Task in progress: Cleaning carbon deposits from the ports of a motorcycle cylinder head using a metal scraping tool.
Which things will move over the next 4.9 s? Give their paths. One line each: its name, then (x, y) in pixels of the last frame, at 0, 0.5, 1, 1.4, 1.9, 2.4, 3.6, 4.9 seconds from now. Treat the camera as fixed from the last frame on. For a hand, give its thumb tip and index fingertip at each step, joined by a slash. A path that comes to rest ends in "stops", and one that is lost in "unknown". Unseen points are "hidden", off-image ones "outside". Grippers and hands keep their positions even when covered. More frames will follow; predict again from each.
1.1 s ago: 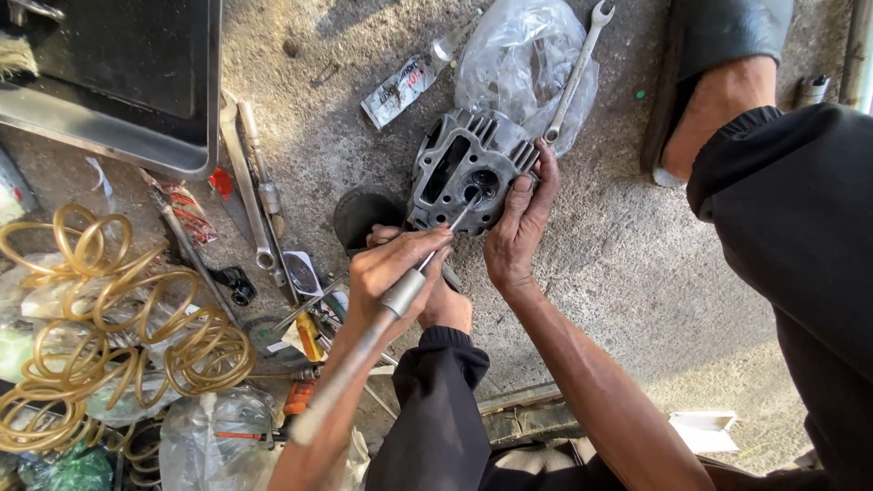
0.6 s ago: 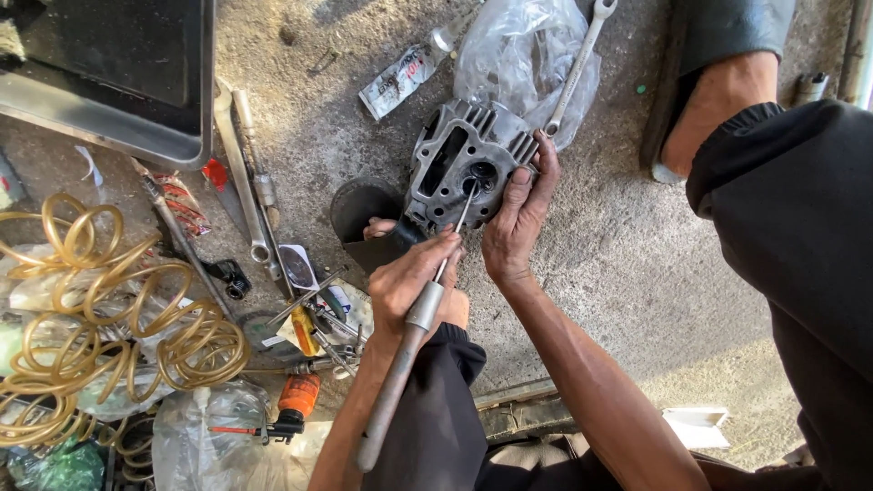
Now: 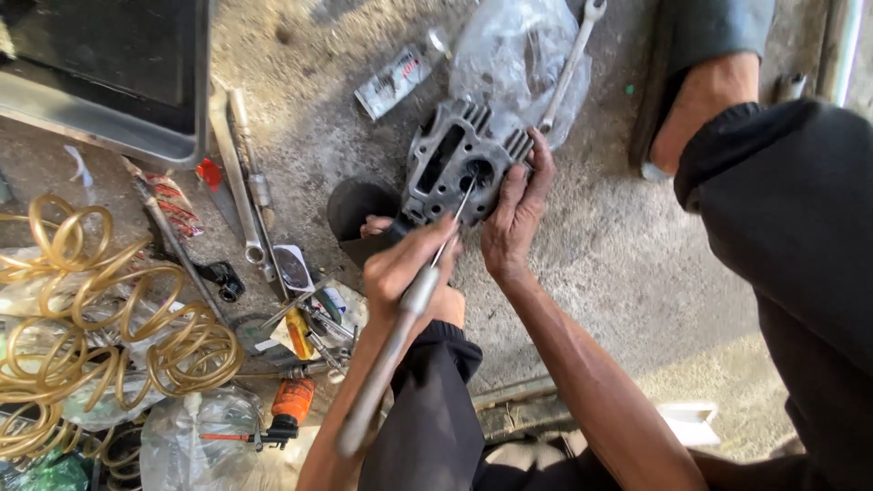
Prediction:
grey finned motorcycle cylinder head: (462, 161) (467, 158) (468, 158) (466, 159) (463, 160) (462, 164) (436, 187) (418, 191)
long-handled metal scraping tool: (408, 311) (364, 279) (374, 289) (360, 274) (348, 270) (270, 335) (414, 340) (438, 354)
left hand: (452, 243)/(460, 231) (427, 229)/(441, 222) (432, 235)/(442, 224) (425, 229)/(440, 220) (423, 231)/(434, 223) (335, 273)/(339, 256) (427, 278)/(436, 265) (436, 274)/(430, 253)
right hand: (524, 167)/(539, 128) (526, 166)/(538, 126) (527, 165)/(539, 125) (525, 166)/(538, 128) (522, 166)/(535, 125) (525, 173)/(542, 140) (461, 191)/(494, 180) (434, 202)/(475, 190)

